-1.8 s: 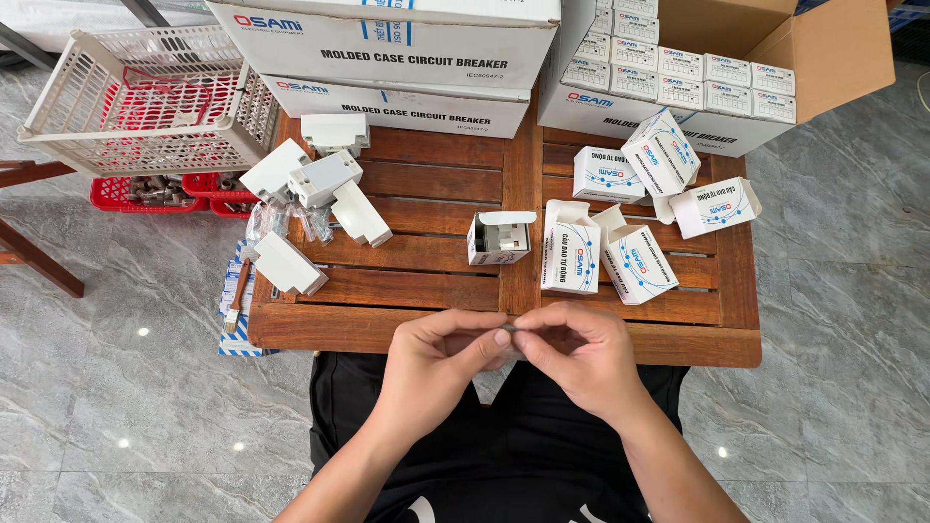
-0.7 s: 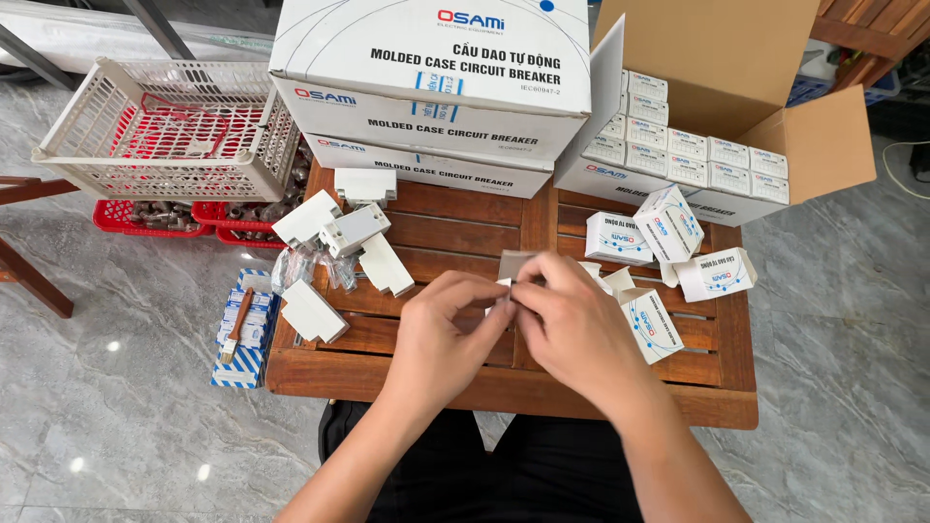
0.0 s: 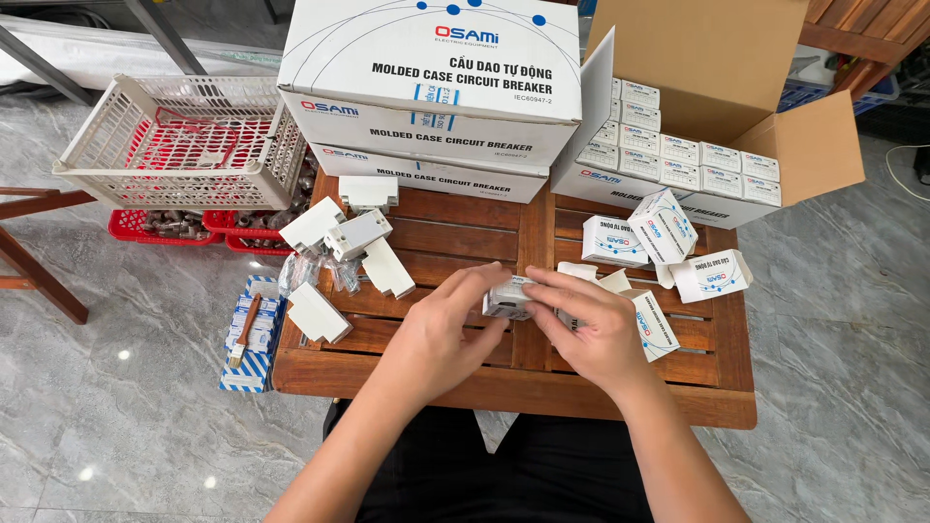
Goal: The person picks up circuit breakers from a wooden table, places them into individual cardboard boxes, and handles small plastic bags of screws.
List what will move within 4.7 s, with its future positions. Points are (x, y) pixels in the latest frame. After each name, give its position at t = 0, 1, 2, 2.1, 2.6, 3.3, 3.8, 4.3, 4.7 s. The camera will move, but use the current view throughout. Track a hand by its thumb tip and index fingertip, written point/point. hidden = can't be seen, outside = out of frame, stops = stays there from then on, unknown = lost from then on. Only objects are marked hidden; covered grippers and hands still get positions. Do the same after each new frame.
small white OSAMI box with a breaker inside: (507, 298) (523, 297) (675, 112) (690, 108) (680, 116) stops
white circuit breaker: (317, 314) (317, 314) (317, 314) (317, 314) (317, 314) (347, 332) (480, 373) (511, 377) (536, 349)
left hand: (503, 322)/(509, 277) (506, 319)/(521, 299) (694, 276)/(691, 281) (710, 293)/(716, 281) (428, 320)/(431, 314) (365, 361)/(332, 293) (476, 400)/(479, 327) (524, 406)/(514, 336) (517, 367)/(520, 325)
right hand: (530, 304)/(519, 291) (535, 317)/(535, 288) (679, 125)/(679, 102) (687, 125)/(695, 92) (680, 153)/(682, 132) (520, 385)/(511, 352) (477, 401)/(479, 330) (531, 381)/(498, 335) (539, 379)/(529, 328)

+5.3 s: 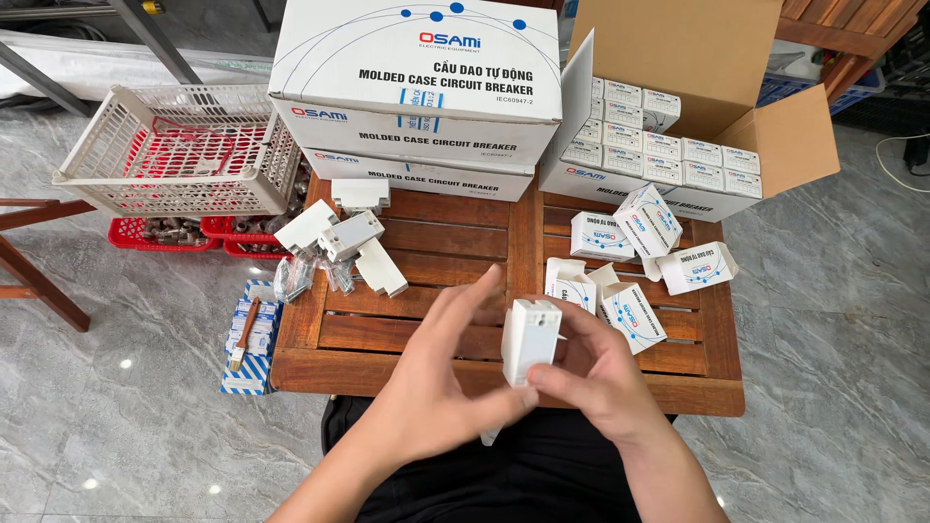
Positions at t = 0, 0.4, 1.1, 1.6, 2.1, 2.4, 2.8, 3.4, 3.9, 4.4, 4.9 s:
white circuit breaker: (530, 341) (535, 350) (539, 332) (535, 335) (512, 340) (517, 355) (525, 371) (552, 365) (678, 304) (607, 281) (566, 283)
small white OSAMI box: (570, 288) (570, 288) (570, 288) (570, 288) (570, 288) (570, 288) (570, 288) (570, 288) (568, 305) (538, 314) (519, 322)
left hand: (525, 393)/(505, 275) (534, 384)/(505, 284) (546, 364)/(543, 310) (508, 347)/(508, 296) (481, 299)/(527, 330) (488, 313)/(538, 344) (499, 323)/(557, 343) (533, 310)/(583, 334) (597, 335)/(570, 276) (531, 353)/(546, 289) (528, 335)/(524, 301)
right hand: (530, 373)/(523, 307) (529, 372)/(546, 321) (540, 376)/(541, 314) (523, 383)/(542, 294) (509, 373)/(519, 336) (510, 388)/(531, 353) (518, 384)/(540, 341) (584, 382)/(582, 322) (682, 318)/(684, 288) (607, 298)/(612, 264) (567, 296)/(578, 262)

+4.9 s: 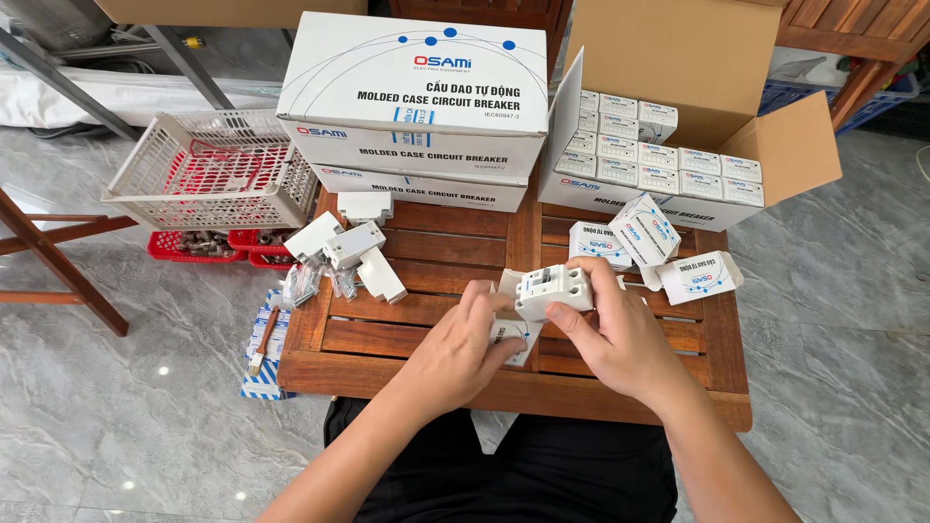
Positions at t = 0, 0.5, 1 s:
white circuit breaker: (552, 292) (512, 319) (504, 322)
small white OSAMI box: (513, 331) (504, 320) (493, 323)
left hand: (517, 343)/(512, 309) (500, 348)/(489, 309) (397, 326)/(405, 314)
right hand: (551, 304)/(565, 271) (530, 335)/(525, 318) (520, 333)/(512, 328)

